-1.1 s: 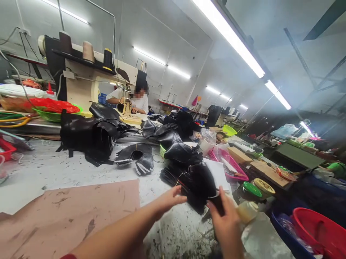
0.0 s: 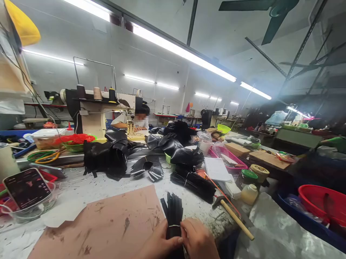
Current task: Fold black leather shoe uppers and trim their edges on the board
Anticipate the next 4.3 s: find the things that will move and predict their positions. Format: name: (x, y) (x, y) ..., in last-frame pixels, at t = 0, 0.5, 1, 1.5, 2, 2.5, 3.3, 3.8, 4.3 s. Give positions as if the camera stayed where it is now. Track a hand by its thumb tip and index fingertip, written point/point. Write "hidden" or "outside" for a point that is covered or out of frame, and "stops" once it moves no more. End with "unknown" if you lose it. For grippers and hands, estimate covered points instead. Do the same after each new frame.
bundle of black strips: (174, 223) (175, 222) (174, 225) (171, 234) (138, 238) (173, 219) (174, 208) (178, 204) (179, 201)
white tie string: (174, 226) (175, 221) (173, 221) (184, 230) hidden hidden hidden hidden hidden
left hand: (184, 241)/(183, 223) (180, 235)/(181, 218) (180, 231)/(180, 221) (163, 252)/(178, 237) (144, 229)/(147, 220) (165, 199)/(167, 200) (164, 214)/(168, 207) (170, 211)/(169, 206) (176, 208)/(176, 206)
right hand: (187, 226)/(181, 229) (187, 223)/(180, 222) (194, 219)/(188, 220) (198, 234)/(201, 241) (205, 217)/(203, 211) (201, 204)/(200, 203) (176, 205)/(172, 198) (179, 198)/(176, 200) (179, 198)/(177, 198)

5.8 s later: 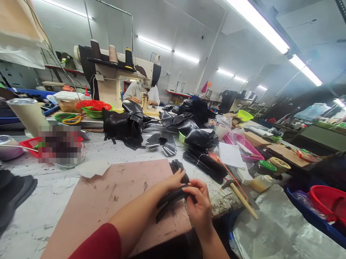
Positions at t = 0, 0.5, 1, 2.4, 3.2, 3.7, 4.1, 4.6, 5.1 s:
pair of black strips: (172, 199) (173, 209) (123, 233) hidden (156, 167) (159, 167) stops
white reinforcement patch: hidden hidden hidden hidden hidden hidden (94, 176) (91, 186) (97, 181)
left hand: (185, 170)/(186, 168) (190, 204)/(185, 192) (100, 235)/(102, 226) unknown
right hand: (190, 194)/(182, 190) (190, 206)/(180, 202) (130, 240)/(125, 232) unknown

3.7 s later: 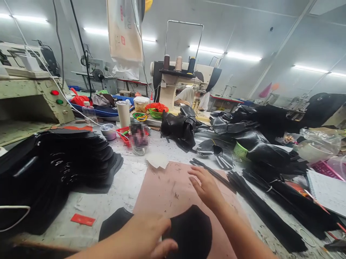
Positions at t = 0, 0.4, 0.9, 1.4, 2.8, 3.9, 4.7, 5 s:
white reinforcement patch: hidden (158, 159) (156, 165) (157, 163) (205, 142) (208, 206) (201, 200) (200, 199)
left hand: (167, 232)/(164, 230) (156, 168)/(158, 170) (148, 174)/(151, 179) (149, 175)/(152, 178) (155, 173)/(159, 167) (188, 204)/(184, 211) (180, 199)/(177, 198) (179, 201)/(177, 199)
right hand: (191, 177)/(187, 173) (163, 163)/(160, 159) (165, 173)/(162, 171) (161, 156)/(158, 154) (216, 131)/(217, 134) (209, 212)/(212, 213) (206, 211)/(200, 210) (206, 210)/(199, 209)

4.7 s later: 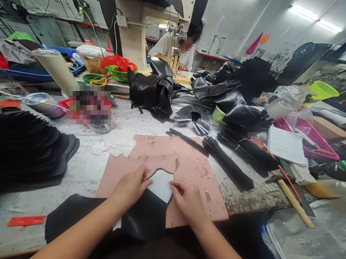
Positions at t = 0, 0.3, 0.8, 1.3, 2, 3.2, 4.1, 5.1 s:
black leather shoe upper: (120, 219) (120, 219) (120, 219) (118, 219) (157, 203) stops
white reinforcement patch: (161, 185) (161, 183) (159, 184) (150, 186) hidden (155, 189) stops
white reinforcement patch: hidden hidden hidden hidden (119, 147) (114, 148) (141, 118) (96, 252)
left hand: (148, 179)/(143, 180) (147, 181)/(143, 181) (149, 181)/(146, 183) (127, 189)/(132, 193) (122, 164)/(123, 166) (117, 166)/(120, 166) (119, 168)/(123, 168) (80, 256)/(80, 251)
right hand: (174, 185)/(168, 186) (174, 184)/(167, 184) (173, 186)/(163, 182) (156, 190)/(155, 183) (127, 147)/(126, 142) (127, 148)/(124, 148) (150, 122)/(152, 124) (123, 236)/(124, 233)

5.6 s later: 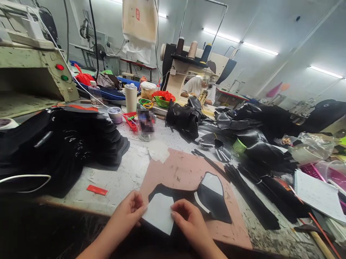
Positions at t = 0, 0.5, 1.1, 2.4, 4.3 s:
white reinforcement patch: (212, 183) (212, 183) (212, 183) (212, 183) (220, 195)
white reinforcement patch: (159, 212) (165, 200) (166, 202) (164, 200) (156, 198)
left hand: (148, 207)/(140, 208) (153, 200)/(149, 199) (158, 195)/(154, 193) (156, 191)/(152, 192) unknown
right hand: (173, 213)/(171, 213) (179, 197)/(178, 196) (178, 206)/(178, 202) (174, 199)/(170, 200) (203, 206)/(192, 203)

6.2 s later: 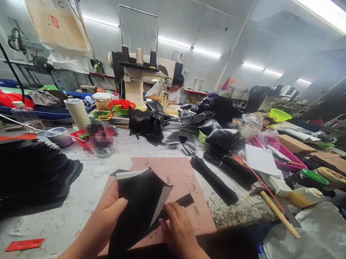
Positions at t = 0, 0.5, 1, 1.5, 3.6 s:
pair of black strips: (170, 210) (160, 220) stops
black leather shoe upper: (138, 205) (164, 175) (158, 170) (158, 173) (145, 159)
white reinforcement patch: (161, 201) (185, 173) hidden hidden (163, 209)
white reinforcement patch: (129, 174) hidden hidden hidden (105, 163)
left hand: (132, 199)/(133, 175) (141, 165)/(155, 163) (132, 146)/(137, 144) (153, 178)/(144, 172) (160, 168)/(155, 180)
right hand: (168, 217)/(164, 206) (171, 158)/(171, 154) (157, 159)/(158, 159) (159, 160)/(155, 161) (178, 206)/(176, 189)

